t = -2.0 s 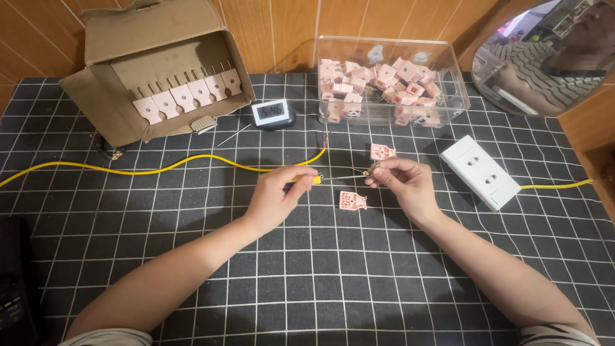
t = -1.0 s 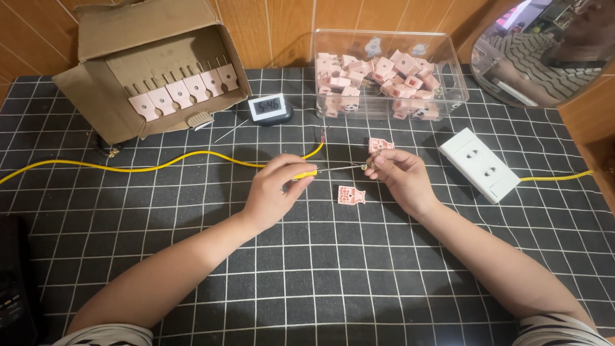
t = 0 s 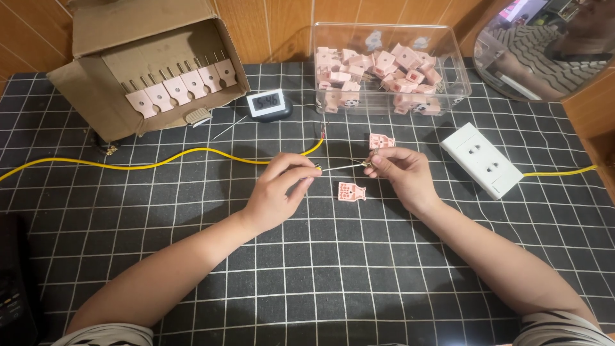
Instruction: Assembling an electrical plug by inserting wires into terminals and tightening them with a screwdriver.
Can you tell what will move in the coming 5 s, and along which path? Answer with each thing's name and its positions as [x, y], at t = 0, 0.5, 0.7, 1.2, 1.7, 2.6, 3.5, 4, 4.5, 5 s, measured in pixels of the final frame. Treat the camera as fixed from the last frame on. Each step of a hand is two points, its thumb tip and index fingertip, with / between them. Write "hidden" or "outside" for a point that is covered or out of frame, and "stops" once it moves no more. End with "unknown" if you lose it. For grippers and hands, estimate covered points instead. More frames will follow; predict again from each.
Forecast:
yellow-handled screwdriver: [315, 170] [314, 176] [286, 136] [283, 140] [276, 141] [276, 141] [276, 141] [290, 145] [310, 172] [309, 174]
yellow cable: [173, 159] [173, 159] [173, 159] [173, 159] [176, 184] [189, 176] [190, 193] stops
metal plug prong: [367, 162] [366, 163] [364, 163] [364, 163] [361, 166] [360, 176] [360, 174] [365, 167] stops
left hand: [311, 175]/[319, 173] [308, 170]/[314, 169] [285, 142]/[287, 132] [292, 161]/[290, 154] [308, 172]/[312, 163] [316, 189]/[325, 184] [324, 199]/[328, 195] [280, 152]/[290, 143] [308, 172]/[312, 167] [304, 168]/[306, 173]
right hand: [374, 157]/[371, 154] [371, 160]/[369, 158] [371, 157]/[369, 154] [370, 159]/[367, 156] [367, 165]/[361, 162] [363, 173]/[359, 167] [365, 169]/[361, 166] [370, 158]/[365, 155] [368, 160]/[364, 158] [366, 164]/[364, 160]

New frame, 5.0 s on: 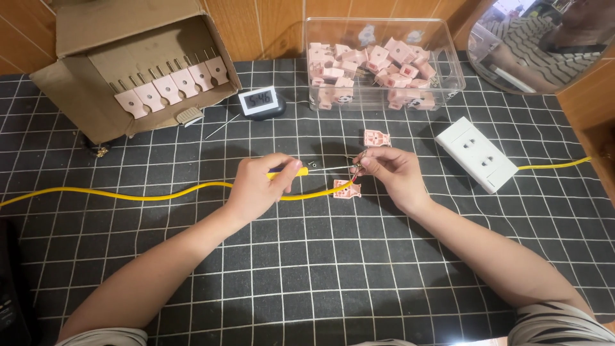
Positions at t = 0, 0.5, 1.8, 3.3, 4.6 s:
yellow-handled screwdriver: [303, 171] [303, 172] [307, 172] [311, 195] [306, 192]
metal plug prong: [357, 164] [357, 164] [357, 162] [359, 158] [347, 145]
left hand: [298, 166]/[300, 170] [297, 163]/[301, 172] [302, 176]/[310, 170] [321, 202]/[312, 191] [317, 195]/[314, 189]

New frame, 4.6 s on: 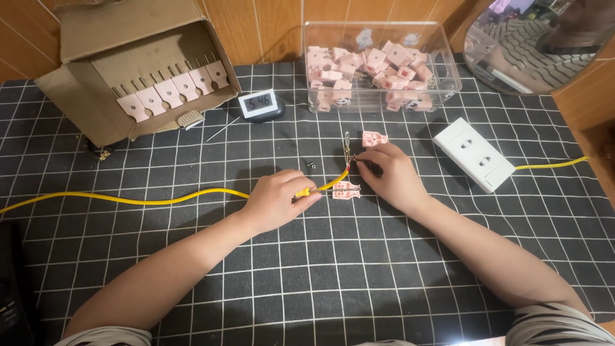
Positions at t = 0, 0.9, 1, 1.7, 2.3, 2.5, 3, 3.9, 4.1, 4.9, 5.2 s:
yellow-handled screwdriver: [307, 192] [308, 197] [309, 199] [309, 202] [308, 198] [308, 198] [304, 185] [305, 173] [308, 172] [308, 171] [305, 174]
left hand: [318, 196]/[315, 190] [316, 200]/[316, 195] [316, 201]/[317, 195] [318, 200]/[318, 198] [316, 200]/[317, 198] [316, 199]/[317, 194] [304, 189]/[308, 173] [303, 174]/[306, 170] [303, 178]/[309, 168] [303, 177]/[309, 173] [302, 179]/[304, 170]
right hand: [358, 163]/[358, 157] [370, 148]/[369, 148] [373, 146]/[370, 147] [364, 157]/[362, 156] [364, 157]/[361, 155] [365, 157]/[362, 156] [367, 154]/[362, 154] [362, 161]/[359, 158] [361, 162]/[360, 158] [358, 163]/[358, 160] [356, 166]/[356, 162]

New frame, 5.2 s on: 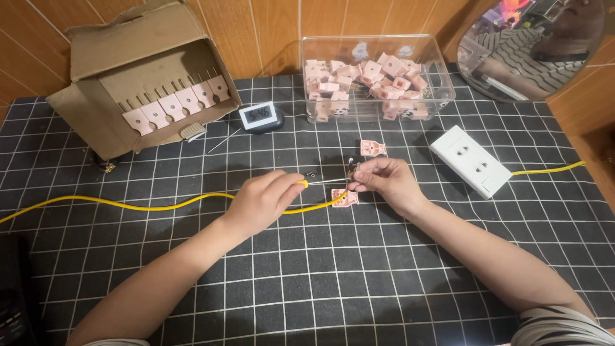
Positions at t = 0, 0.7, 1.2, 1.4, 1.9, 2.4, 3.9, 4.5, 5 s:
yellow-handled screwdriver: [303, 184] [306, 187] [281, 165] stops
pink plug shell half: [345, 198] [345, 198] [345, 198] [345, 198] [345, 198] [345, 198] [350, 200] [352, 164] [348, 164]
metal plug prong: [351, 163] [352, 166] [350, 163] [350, 163] [349, 163] [336, 152] [337, 157] [334, 148] [343, 151]
metal plug prong: [353, 174] [354, 177] [352, 173] [352, 174] [352, 176] [342, 159] [342, 165] [340, 156] [348, 155]
left hand: [301, 188]/[303, 179] [307, 196]/[316, 184] [283, 171]/[285, 161] [286, 172]/[285, 161] [321, 208]/[323, 206] [319, 203]/[324, 199] [320, 209]/[324, 202] [318, 206]/[326, 194] [315, 201]/[331, 192]
right hand: [354, 174]/[354, 170] [355, 174]/[354, 172] [355, 172]/[353, 169] [355, 173]/[353, 171] [359, 174]/[356, 173] [382, 149]/[379, 141] [343, 211]/[339, 189] [341, 164]/[335, 160] [345, 175]/[332, 153]

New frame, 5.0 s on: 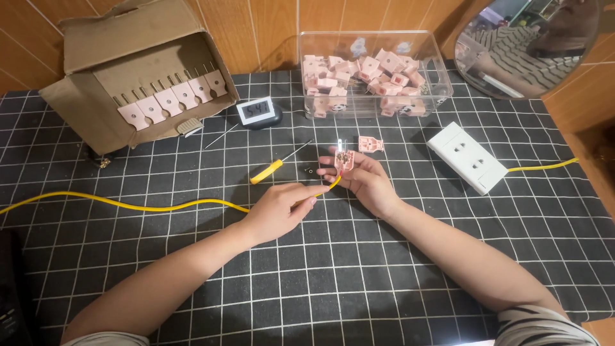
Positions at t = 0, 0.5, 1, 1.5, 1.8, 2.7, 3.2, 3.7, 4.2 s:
yellow cable: [181, 206] [181, 210] [183, 211] [183, 214] [183, 206] [184, 213] [187, 213] [156, 223] [171, 219]
pink plug shell half: [345, 161] [343, 161] [343, 164] [342, 168] [336, 175] [334, 180] [334, 179] [335, 183] [336, 175]
metal plug prong: [339, 148] [336, 151] [338, 153] [336, 158] hidden hidden hidden hidden [332, 161]
metal plug prong: [345, 152] [344, 153] [345, 155] [347, 156] [341, 160] [336, 165] [336, 163] [338, 161] [341, 159]
left hand: [311, 199]/[328, 189] [309, 200]/[325, 191] [311, 204]/[327, 195] [315, 212]/[332, 199] [316, 218]/[332, 205] [314, 199]/[331, 175] [310, 196]/[328, 173] [377, 153]/[378, 144] [313, 160]/[316, 162]
right hand: [342, 173]/[329, 150] [340, 174]/[329, 147] [336, 163]/[328, 152] [341, 158]/[326, 153] [334, 164]/[318, 164] [329, 168]/[320, 187] [326, 166]/[317, 183] [330, 171]/[316, 182] [335, 165]/[318, 172]

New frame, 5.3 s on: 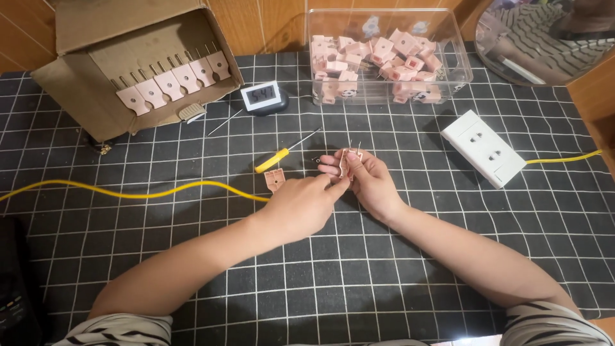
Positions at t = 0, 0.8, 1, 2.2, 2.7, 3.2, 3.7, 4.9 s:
yellow cable: [183, 186] [184, 199] [183, 199] [181, 200] [183, 195] stops
pink plug shell half: [351, 162] [346, 167] [345, 168] [345, 173] [345, 170] [350, 169] [344, 171] [327, 145]
pink plug shell half: [275, 180] hidden hidden [343, 168] [341, 167] [348, 166] [343, 168] [324, 143]
left hand: [330, 202]/[344, 181] [281, 203]/[288, 178] [296, 191]/[303, 170] [338, 187]/[347, 170] [335, 182]/[345, 170] [338, 180]/[349, 167] [313, 166]/[317, 158] [323, 149]/[324, 143]
right hand: [349, 151]/[333, 152] [344, 157]/[327, 162] [344, 157]/[327, 162] [341, 165]/[329, 163] [344, 180]/[330, 162] [336, 168]/[329, 167] [333, 171]/[325, 161] [327, 187]/[340, 138]

